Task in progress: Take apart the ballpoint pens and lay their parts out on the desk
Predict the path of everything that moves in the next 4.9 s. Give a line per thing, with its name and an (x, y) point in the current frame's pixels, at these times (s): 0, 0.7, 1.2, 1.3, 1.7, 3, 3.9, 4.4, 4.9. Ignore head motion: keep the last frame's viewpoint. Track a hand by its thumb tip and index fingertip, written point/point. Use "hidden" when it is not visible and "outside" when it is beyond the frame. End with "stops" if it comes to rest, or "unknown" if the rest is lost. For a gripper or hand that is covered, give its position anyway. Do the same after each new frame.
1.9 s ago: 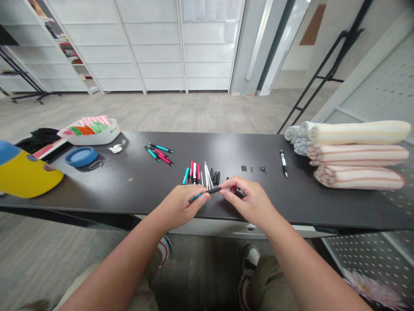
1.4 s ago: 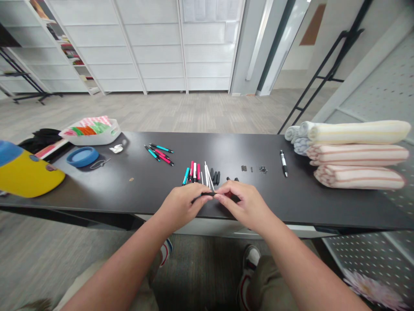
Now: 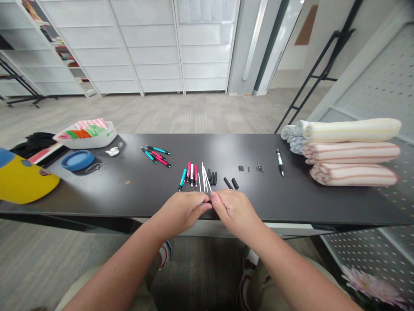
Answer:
black rubber pen grip: hidden (210, 195) (214, 197) (214, 197) (213, 198) (214, 200) (215, 206) (213, 201) (212, 206)
left hand: (209, 207)/(206, 210) (206, 201)/(206, 200) (207, 201)/(208, 201) (206, 201)/(206, 203) (207, 201)/(201, 210) (206, 205)/(209, 208) (208, 209)/(204, 217) (207, 208)/(208, 206) (208, 209)/(203, 216)
right hand: (213, 195)/(213, 211) (223, 188)/(220, 186) (214, 202)/(212, 198) (215, 202)/(213, 198) (215, 201)/(213, 199) (218, 203)/(214, 200) (215, 211)/(213, 208) (213, 205)/(212, 203) (215, 208)/(210, 210)

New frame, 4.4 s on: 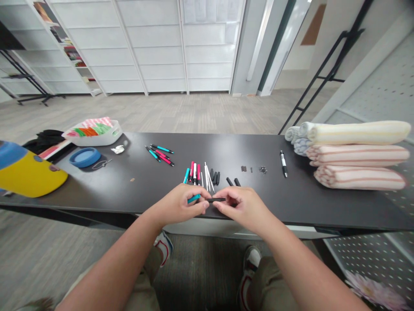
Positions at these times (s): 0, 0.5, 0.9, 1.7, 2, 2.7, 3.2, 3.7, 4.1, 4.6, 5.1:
teal pen barrel: (193, 199) (196, 203) (200, 206) (196, 204) (195, 204) (170, 188) (199, 203) (201, 213) (196, 217) (192, 217) (192, 216)
black rubber pen grip: (216, 200) (214, 205) hidden hidden hidden hidden hidden hidden hidden (208, 234) (205, 233)
left hand: (209, 206)/(210, 204) (211, 208)/(205, 215) (214, 212)/(204, 218) (212, 214)/(201, 223) (211, 215)/(201, 224) (187, 191)/(178, 208) (218, 207)/(215, 211) (220, 222)/(215, 227) (215, 231)/(210, 241) (208, 241)/(201, 247) (208, 233)/(198, 241)
right hand: (216, 204)/(214, 202) (217, 207)/(213, 209) (213, 201)/(223, 216) (218, 204)/(230, 219) (219, 206)/(231, 222) unknown

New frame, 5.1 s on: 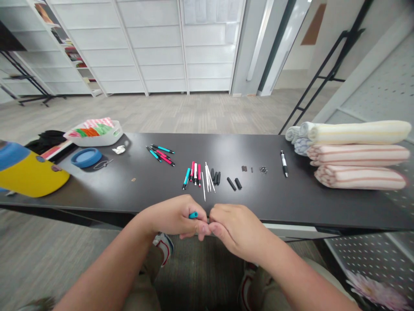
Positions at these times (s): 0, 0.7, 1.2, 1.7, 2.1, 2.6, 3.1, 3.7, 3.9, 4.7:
teal pen barrel: (193, 215) (182, 217) (178, 219) (145, 192) (188, 195) (189, 189) (190, 194) (192, 196) (197, 203) (169, 173)
black rubber pen grip: (206, 233) (201, 232) (196, 239) (155, 198) (202, 195) (202, 185) (207, 191) (211, 193) (211, 202) (244, 179)
black pen front tube: hidden hidden (202, 242) (241, 200) (248, 177) (235, 181) (226, 188) hidden hidden (226, 186)
left hand: (209, 232)/(199, 241) (201, 239)/(183, 248) (194, 242)/(177, 251) (150, 194)/(141, 215) (202, 195)/(206, 214) (205, 189)/(210, 192) (211, 200)/(212, 203) (214, 202)/(213, 208) (219, 213)/(209, 222) (177, 170)/(180, 167)
right hand: (208, 224)/(216, 231) (205, 238)/(222, 249) (201, 249)/(219, 250) (247, 205)/(248, 214) (246, 182)/(242, 176) (237, 184)/(234, 181) (226, 188)/(225, 192) (223, 192)/(218, 184) (216, 203)/(210, 199) (247, 186)/(246, 183)

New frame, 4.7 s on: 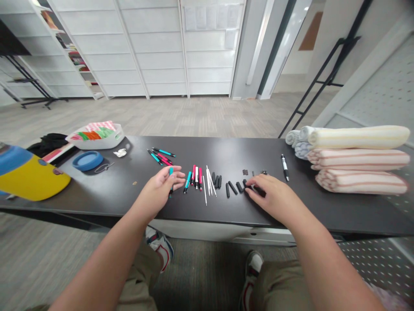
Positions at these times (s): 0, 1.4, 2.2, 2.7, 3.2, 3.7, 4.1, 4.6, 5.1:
teal pen barrel: (171, 177) (181, 174) (174, 177) (172, 179) (171, 182) (173, 174) (171, 185) (188, 167) (200, 164)
left hand: (178, 174)/(181, 170) (184, 176)/(182, 176) (178, 172)/(175, 171) (185, 177)/(183, 177) (163, 190)/(171, 185) (168, 189)/(169, 183) (170, 191)/(170, 185) (172, 193)/(173, 187) (173, 192)/(173, 187)
right hand: (249, 190)/(247, 187) (222, 190)/(221, 179) (223, 188)/(222, 185) (188, 195)/(177, 187) (171, 183)/(171, 181) (174, 175)/(176, 173) (171, 181)/(170, 174) (191, 160)/(196, 163) (194, 159)/(198, 161)

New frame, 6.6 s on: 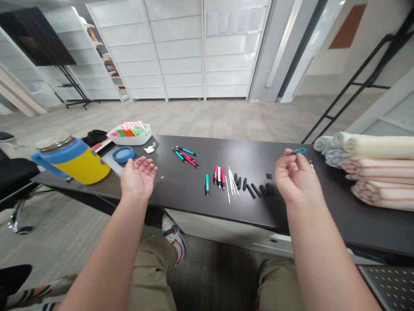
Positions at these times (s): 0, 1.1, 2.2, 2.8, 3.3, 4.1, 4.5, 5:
teal pen barrel: (299, 151) (218, 189) (221, 191) (246, 183) hidden hidden hidden hidden
teal pen barrel: (207, 184) (205, 185) (200, 177) (199, 179) (200, 178) (198, 176) (198, 175) (202, 176)
left hand: (130, 160)/(143, 159) (200, 186)/(211, 185) (207, 179)/(206, 175) (203, 176)/(200, 170) (204, 175)/(200, 165) (205, 177)/(206, 174) stops
right hand: (295, 152)/(297, 151) (218, 185)/(217, 180) (221, 181)/(217, 175) (249, 165)/(247, 162) (245, 171)/(241, 170) (232, 183)/(230, 184) (229, 176)/(228, 179) (229, 172)/(227, 172)

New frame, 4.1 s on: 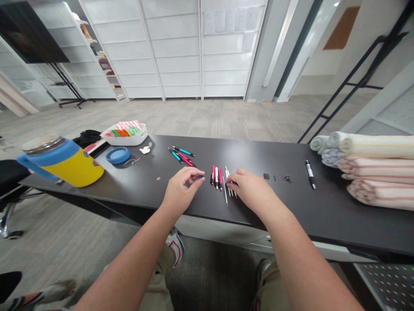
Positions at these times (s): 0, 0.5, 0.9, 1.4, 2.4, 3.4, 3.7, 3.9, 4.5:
teal pen barrel: (195, 178) (195, 176) (199, 178) (199, 175) (202, 181) (196, 182) (195, 182) (195, 182) hidden
small silver pen part: hidden hidden hidden hidden (222, 175) (212, 188) (209, 191) stops
left hand: (202, 179)/(204, 176) (202, 179)/(203, 175) (204, 180)/(205, 176) (204, 180)/(204, 175) (205, 179)/(200, 169) (199, 182)/(197, 179) (199, 183)/(198, 181) (198, 183)/(198, 181) (213, 196)/(207, 192)
right hand: (230, 184)/(228, 185) (226, 177)/(225, 180) (226, 173)/(225, 174) (223, 176)/(218, 170) (229, 172)/(228, 176) (206, 196)/(207, 195) (223, 182)/(221, 178) (251, 167)/(242, 167) (269, 162)/(258, 166)

